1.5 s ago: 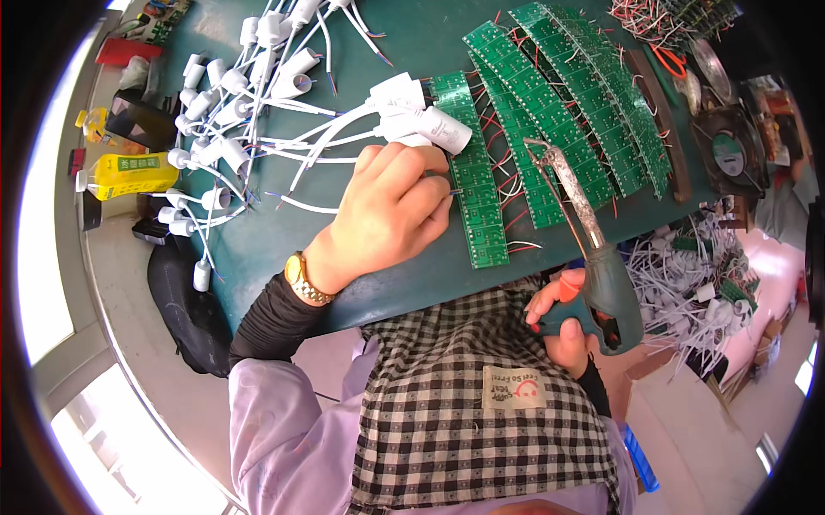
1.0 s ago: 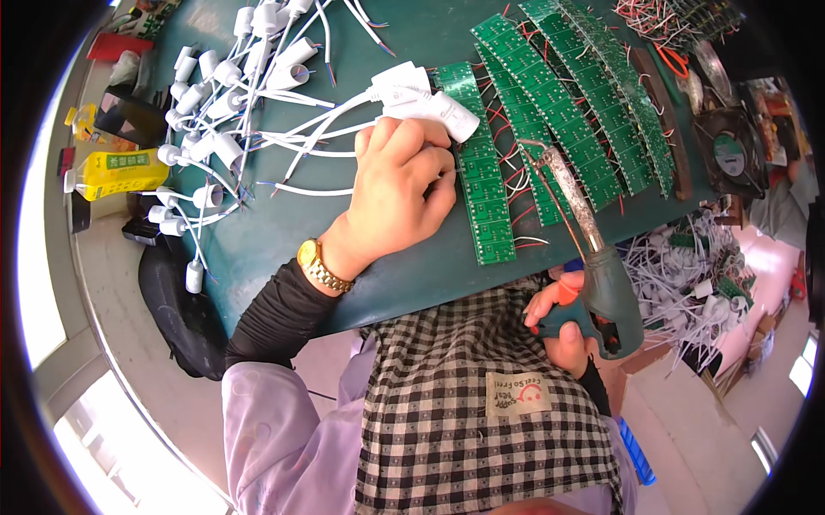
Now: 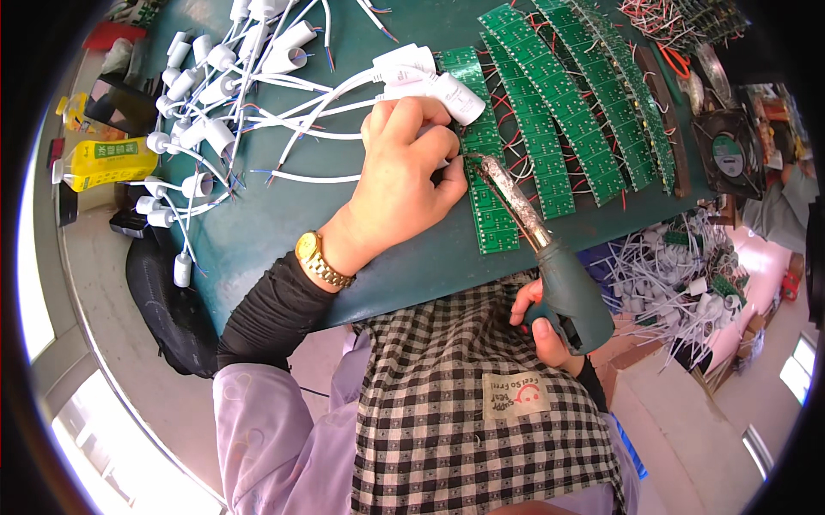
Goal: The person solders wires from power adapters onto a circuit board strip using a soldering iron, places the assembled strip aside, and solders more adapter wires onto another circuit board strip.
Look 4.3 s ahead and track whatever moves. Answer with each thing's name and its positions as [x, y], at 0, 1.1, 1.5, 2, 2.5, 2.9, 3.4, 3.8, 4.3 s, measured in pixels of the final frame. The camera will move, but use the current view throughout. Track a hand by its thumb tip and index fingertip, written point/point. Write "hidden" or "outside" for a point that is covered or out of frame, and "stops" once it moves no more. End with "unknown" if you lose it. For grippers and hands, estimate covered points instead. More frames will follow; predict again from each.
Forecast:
dark green soldering gun: [562, 270] [561, 262] [571, 273] [595, 277] [602, 271] [603, 267] [609, 282] [611, 294] [596, 294]
white power adapter with cable: [286, 59] [286, 59] [286, 59] [286, 59] [286, 59] [286, 59] [291, 61] [82, 82] [430, 182]
left hand: [448, 163]/[450, 157] [448, 156]/[450, 148] [450, 153]/[451, 145] [448, 155]/[451, 149] [447, 154]/[448, 150] [444, 151]/[448, 146] [290, 67]/[300, 42] unknown
right hand: [531, 329]/[529, 286] [525, 323]/[526, 277] [532, 322]/[527, 290] [548, 335]/[562, 270] [559, 322]/[567, 267] [565, 319]/[569, 262] [569, 328]/[578, 275] [568, 339]/[575, 288] [551, 352]/[561, 288]

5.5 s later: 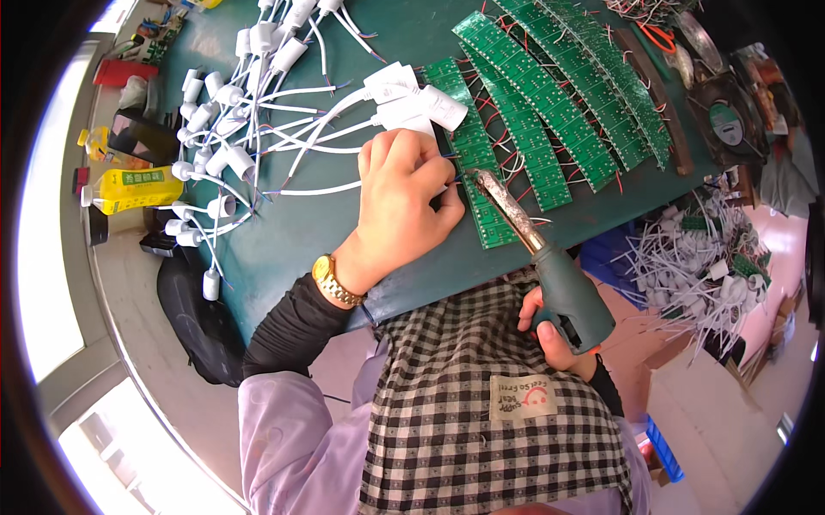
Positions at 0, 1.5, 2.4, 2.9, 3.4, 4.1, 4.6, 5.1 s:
dark green soldering gun: [559, 274] [587, 273] [582, 272] [589, 270] [592, 275] [579, 277] [561, 277] [588, 276]
right hand: [534, 332]/[534, 292] [556, 336]/[553, 274] [551, 339]/[548, 276] [557, 334]/[556, 271] [559, 334]/[556, 280] [551, 337]/[543, 291] [537, 334]/[535, 299] [558, 341]/[550, 281]

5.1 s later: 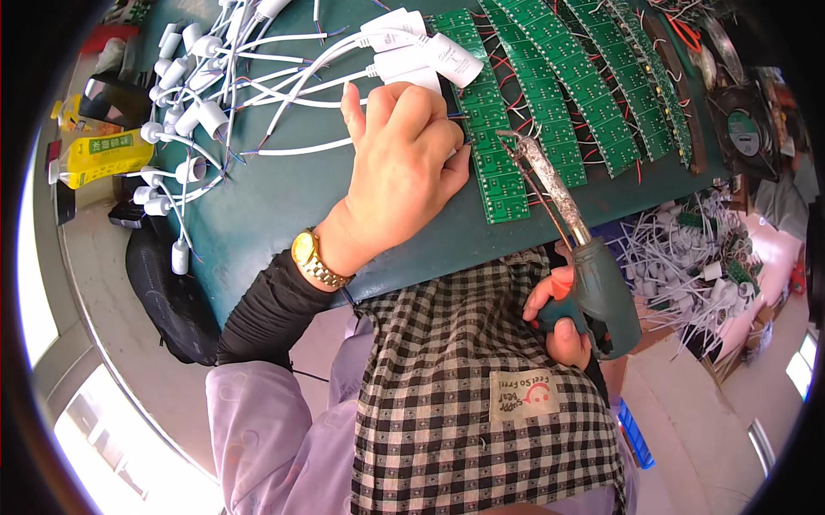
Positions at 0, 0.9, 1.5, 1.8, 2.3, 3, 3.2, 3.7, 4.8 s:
dark green soldering gun: [597, 267] [597, 264] [619, 269] [619, 269] [622, 263] [640, 279] [635, 275] [622, 275] [576, 279]
white power adapter with cable: hidden hidden hidden hidden [422, 156] [450, 105] stops
white power adapter with cable: hidden hidden hidden hidden outside outside hidden [437, 188] hidden
left hand: [451, 150]/[450, 144] [457, 151]/[452, 143] [454, 152]/[453, 146] [450, 155]/[449, 147] [379, 203]/[384, 166] outside unknown
right hand: [561, 334]/[554, 267] [555, 325]/[557, 263] [583, 331]/[579, 262] [581, 331]/[577, 262] [584, 317]/[584, 258] [600, 324]/[607, 268] [594, 325]/[598, 266] [582, 332]/[586, 265] [543, 336]/[545, 296]

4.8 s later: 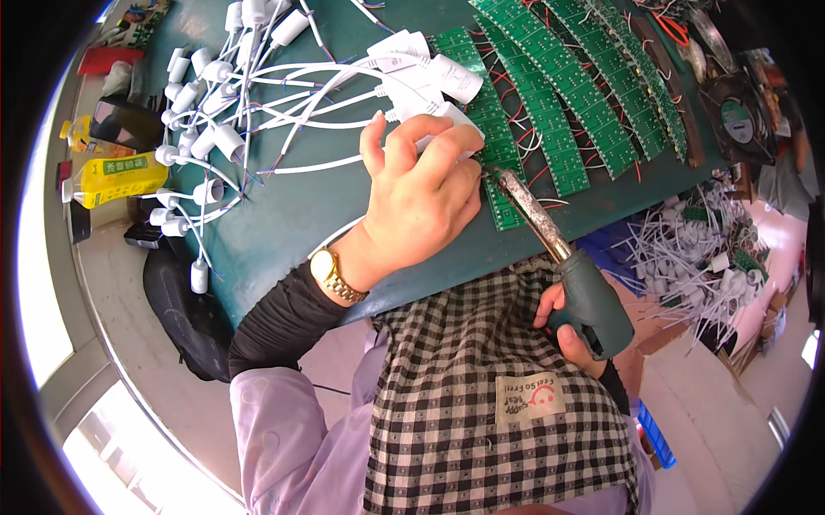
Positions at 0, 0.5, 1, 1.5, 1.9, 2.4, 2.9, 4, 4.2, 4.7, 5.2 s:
dark green soldering gun: [584, 279] [610, 284] [613, 288] [590, 285] [582, 285] [612, 289] [618, 281] [635, 276] [627, 284] [613, 288] [586, 293]
white power adapter with cable: [289, 28] [289, 28] [289, 28] [289, 28] [289, 28] [289, 28] [289, 28] [421, 176] [448, 211] hidden hidden
left hand: [460, 180]/[469, 176] [458, 178]/[465, 176] [459, 183]/[468, 175] [465, 185]/[466, 175] [462, 179]/[465, 176] [464, 178]/[467, 174] [476, 183]/[471, 175] [340, 118]/[320, 69] [460, 230]/[472, 221] [468, 196]/[471, 192] [461, 198]/[471, 196]
right hand: [554, 336]/[555, 299] [579, 338]/[573, 275] [579, 341]/[577, 275] [562, 340]/[552, 295] [554, 338]/[551, 304] [576, 344]/[571, 278] [577, 330]/[587, 275] [596, 331]/[595, 272] [590, 340]/[589, 277] [582, 346]/[576, 285] [562, 350]/[552, 309]

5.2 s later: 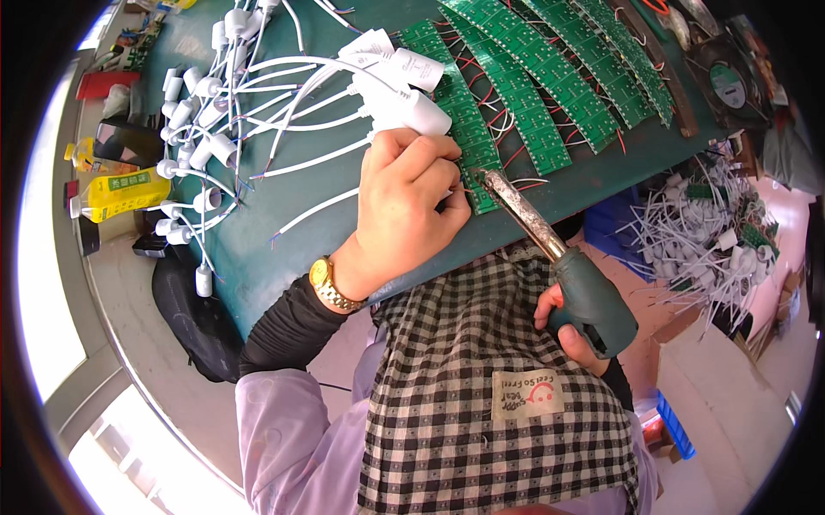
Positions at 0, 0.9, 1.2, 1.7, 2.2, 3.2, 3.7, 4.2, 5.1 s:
dark green soldering gun: [583, 276] [609, 276] [621, 280] [588, 276] [610, 280] [625, 251] [636, 260] [621, 255] [603, 292]
white power adapter with cable: hidden hidden [445, 197] hidden hidden [419, 186] stops
left hand: [446, 186]/[452, 182] [447, 193]/[455, 184] [449, 192]/[452, 188] [444, 188]/[451, 185] [446, 189]/[453, 185] [358, 182]/[387, 160] outside [396, 214]/[420, 217] [455, 208]/[463, 204]
right hand: [560, 336]/[549, 294] [579, 335]/[572, 271] [589, 337]/[582, 273] [565, 338]/[554, 301] [575, 342]/[562, 291] [602, 314]/[588, 255] [608, 317]/[600, 258] [592, 315]/[582, 256] [575, 352]/[565, 297]

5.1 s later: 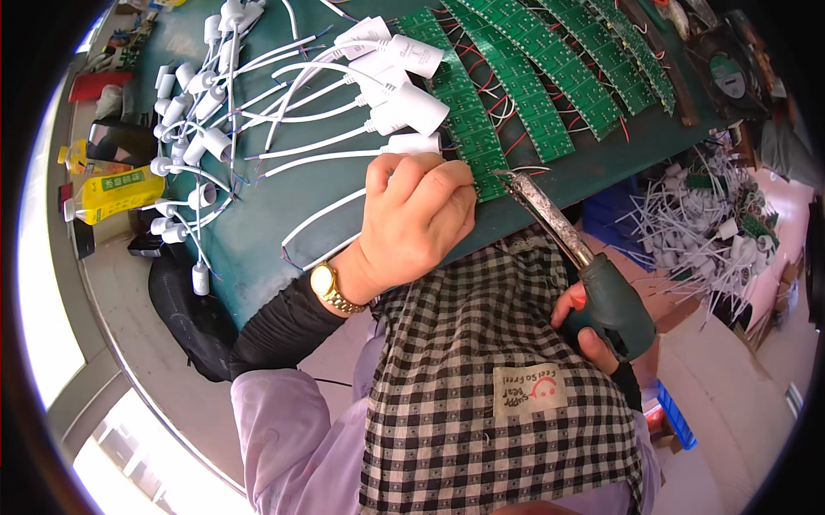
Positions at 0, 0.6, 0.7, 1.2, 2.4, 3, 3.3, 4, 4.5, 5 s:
dark green soldering gun: [608, 281] [587, 283] [587, 284] [617, 283] [601, 287] [641, 287] [661, 277] [676, 295] [702, 371] [631, 426]
green circuit board strip: [465, 104] [465, 104] [465, 104] [465, 104] [465, 104] [465, 104] [465, 104] [441, 113] [615, 251] [775, 189]
white power adapter with cable: [420, 109] [420, 109] [420, 109] [420, 109] [420, 109] [420, 109] [420, 109] [397, 126] hidden hidden
white power adapter with cable: hidden hidden hidden hidden [461, 209] [461, 211] [460, 209] [426, 216] hidden hidden
left hand: [458, 198]/[466, 194] [455, 200]/[461, 203] [455, 199]/[461, 202] [457, 201]/[462, 202] [460, 198]/[463, 194] [462, 194]/[465, 193] [460, 193]/[465, 191] [399, 59]/[382, 35] [664, 175]/[609, 99] [768, 178]/[770, 188]
right hand: [582, 343]/[571, 287] [564, 342]/[557, 298] [564, 342]/[556, 298] [586, 340]/[571, 307] [580, 341]/[568, 305] [601, 336]/[603, 274] [623, 328]/[631, 268] [638, 330]/[647, 283] [678, 374]/[694, 342] [620, 418]/[634, 406]

